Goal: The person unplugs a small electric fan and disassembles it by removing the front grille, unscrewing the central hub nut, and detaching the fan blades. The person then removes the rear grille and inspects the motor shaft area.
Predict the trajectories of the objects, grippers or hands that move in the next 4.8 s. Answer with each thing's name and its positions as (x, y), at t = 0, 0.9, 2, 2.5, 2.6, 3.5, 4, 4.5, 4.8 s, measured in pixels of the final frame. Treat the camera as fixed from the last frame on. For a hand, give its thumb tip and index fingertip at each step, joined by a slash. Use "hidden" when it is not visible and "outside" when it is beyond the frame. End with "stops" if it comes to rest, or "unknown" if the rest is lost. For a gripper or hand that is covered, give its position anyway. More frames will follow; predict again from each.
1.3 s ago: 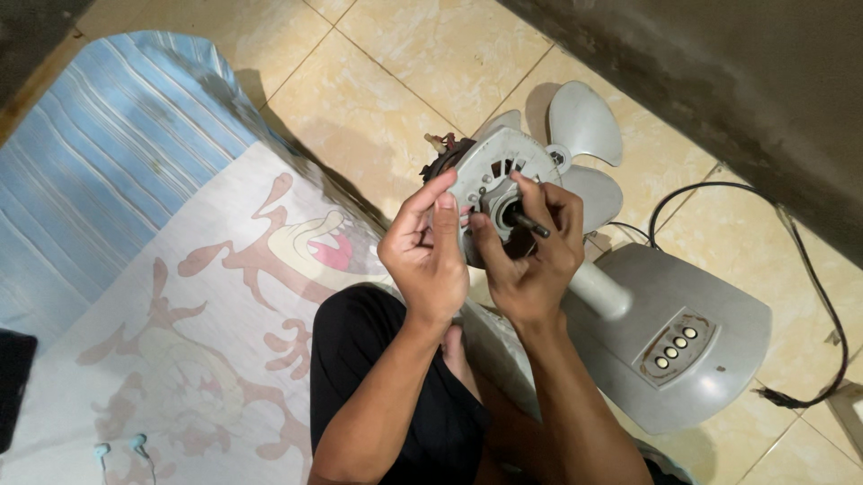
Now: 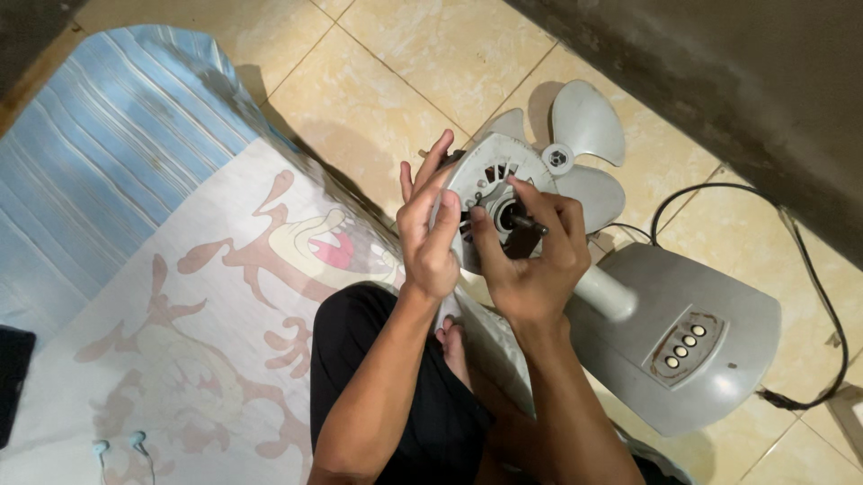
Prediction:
left hand: (452, 194)/(469, 156) (468, 183)/(480, 183) (456, 185)/(472, 195) (450, 173)/(462, 154) (449, 172)/(455, 157) (444, 172)/(455, 171) (443, 175)/(453, 165) stops
right hand: (478, 214)/(517, 180) (478, 231)/(516, 188) (476, 254)/(532, 198) (477, 223)/(527, 175) (475, 227)/(528, 177) (476, 221)/(529, 193) (479, 234)/(532, 179) (484, 234)/(515, 177) (481, 237)/(528, 164)

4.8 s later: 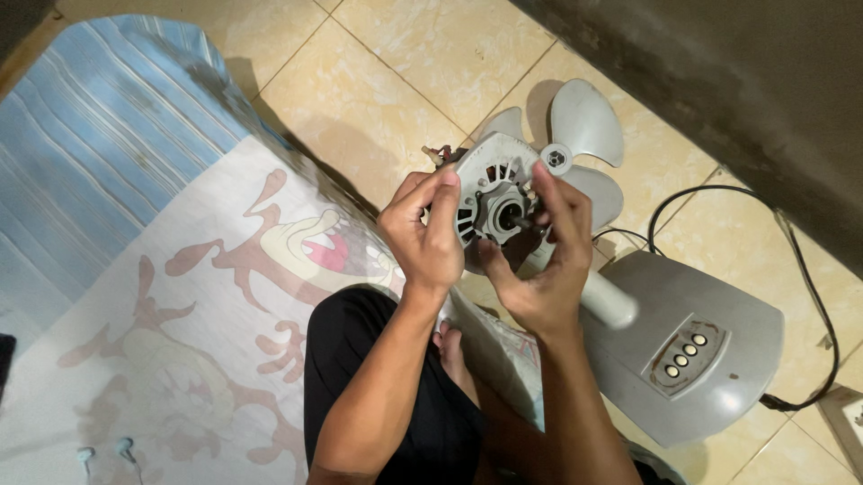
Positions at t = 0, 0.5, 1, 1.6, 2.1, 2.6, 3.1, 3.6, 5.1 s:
right hand: (486, 243)/(537, 171) (484, 234)/(527, 190) (476, 248)/(532, 177) (489, 248)/(512, 181) (477, 237)/(527, 195) (494, 252)/(517, 183) (481, 240)/(523, 193) (502, 256)/(509, 194) (485, 256)/(534, 186)

